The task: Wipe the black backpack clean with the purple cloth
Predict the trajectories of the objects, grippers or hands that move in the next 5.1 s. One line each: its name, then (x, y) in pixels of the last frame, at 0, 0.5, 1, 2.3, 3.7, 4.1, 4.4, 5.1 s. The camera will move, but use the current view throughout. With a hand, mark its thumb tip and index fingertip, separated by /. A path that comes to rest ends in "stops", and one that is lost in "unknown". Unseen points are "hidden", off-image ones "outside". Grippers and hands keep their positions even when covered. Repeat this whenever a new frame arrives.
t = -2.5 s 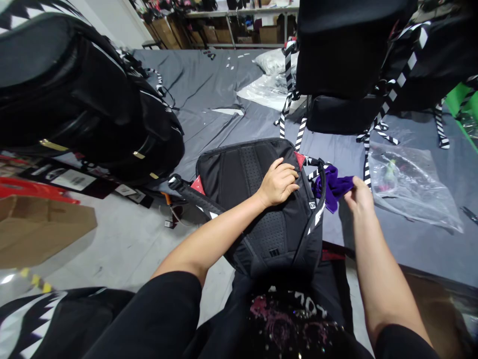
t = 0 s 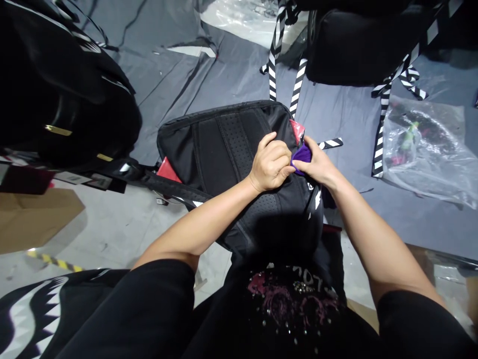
purple cloth: (302, 158) hidden hidden (311, 162) (312, 157) (313, 162) stops
black backpack with red corners: (243, 177) (243, 173) (246, 169) (239, 173) (237, 167) stops

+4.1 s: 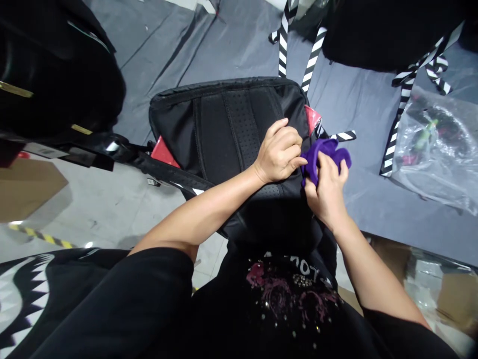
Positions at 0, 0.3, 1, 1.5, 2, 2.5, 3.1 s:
purple cloth: (326, 159) (326, 165) (325, 162) (324, 160) (324, 151) stops
right hand: (310, 183)/(317, 154) (310, 185)/(323, 153) (310, 175)/(317, 146) (309, 178)/(317, 146) (305, 174)/(307, 145) (307, 177)/(314, 145) (311, 174)/(309, 146)

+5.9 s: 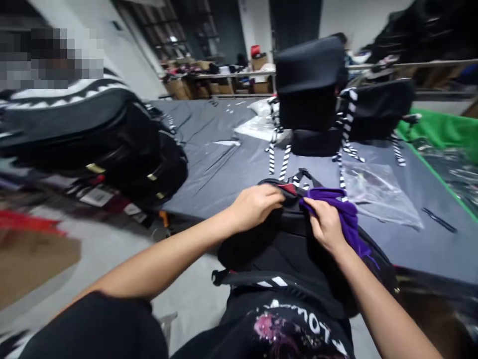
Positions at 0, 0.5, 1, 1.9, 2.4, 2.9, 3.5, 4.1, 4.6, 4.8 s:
purple cloth: (338, 214) (315, 209) (315, 204) (317, 200) (313, 196) (299, 190) (296, 189) (307, 187) (293, 187) (292, 187)
black backpack with red corners: (299, 244) (290, 239) (286, 233) (287, 230) (283, 227) (278, 228) (275, 230) (276, 226) stops
left hand: (277, 205)/(284, 199) (285, 200)/(292, 172) (287, 200)/(295, 172) (287, 199)/(299, 173) (283, 192)/(298, 173) (281, 192)/(286, 169) (280, 189)/(285, 171) (280, 194)/(285, 172) (278, 187)/(285, 173) (279, 187)/(284, 173)
right hand: (312, 213)/(303, 198) (298, 217)/(289, 210) (303, 214)/(297, 200) (314, 208)/(315, 194) (306, 209)/(301, 196) (286, 211)/(284, 204) (286, 211)/(285, 205) (316, 191)/(311, 187) (284, 209)/(284, 204) (284, 210)/(283, 204)

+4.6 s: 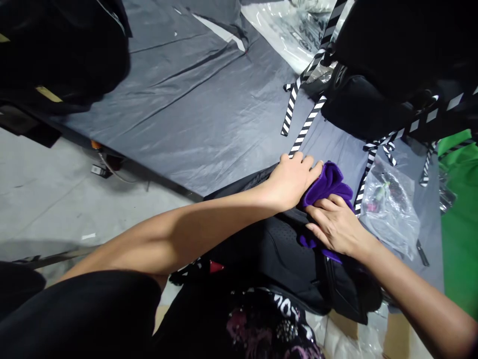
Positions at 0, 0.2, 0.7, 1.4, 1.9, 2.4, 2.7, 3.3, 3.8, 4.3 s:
purple cloth: (329, 194) (328, 194) (328, 193) (326, 194) (328, 195) (325, 198) (326, 197) (331, 207) (318, 217) (318, 212)
black backpack with red corners: (282, 239) (281, 239) (281, 239) (280, 239) (281, 240) (281, 238) (282, 239) (287, 256) (283, 277) (282, 269)
left hand: (304, 183)/(322, 163) (305, 182)/(321, 163) (304, 182)/(320, 163) (302, 184)/(318, 164) (301, 186)/(318, 165) (301, 186)/(317, 166) (301, 185)/(316, 166) (293, 203)/(324, 166) (257, 207)/(294, 161) (262, 193)/(281, 157)
right hand: (305, 225)/(302, 211) (304, 226)/(301, 210) (301, 225)/(300, 210) (308, 224)/(303, 210) (302, 223)/(300, 209) (327, 217)/(320, 207) (303, 220)/(302, 210) (302, 227)/(303, 214) (280, 237)/(284, 225) (282, 229)/(285, 217)

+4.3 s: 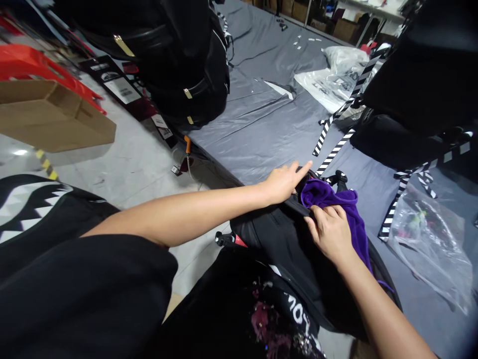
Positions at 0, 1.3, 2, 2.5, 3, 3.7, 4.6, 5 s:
purple cloth: (338, 207) (326, 192) (325, 190) (324, 186) (329, 190) stops
black backpack with red corners: (302, 253) (297, 239) (299, 240) (275, 213) (274, 213) (275, 216) (281, 222) (280, 222)
right hand: (307, 217)/(310, 210) (289, 202)/(294, 200) (291, 202)/(297, 201) (292, 200)/(292, 196) (293, 200)/(291, 198) (292, 202)/(290, 197) (294, 203)/(296, 204) (293, 203)/(293, 198)

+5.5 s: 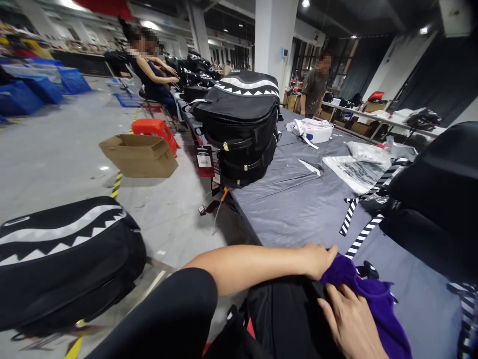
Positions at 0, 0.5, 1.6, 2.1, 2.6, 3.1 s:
purple cloth: (366, 293) (365, 303) (361, 295) (374, 325) (375, 346) outside
black backpack with red corners: (302, 319) (301, 332) (319, 347) (313, 327) outside outside
left hand: (323, 281)/(334, 253) (323, 279)/(333, 255) (320, 271)/(333, 251) (319, 279)/(334, 253) (323, 297)/(337, 259) (330, 308)/(349, 267)
right hand: (320, 297)/(322, 291) (324, 301)/(326, 295) (334, 301)/(330, 292) (326, 298)/(323, 288) (328, 312)/(327, 303) (341, 332)/(339, 321)

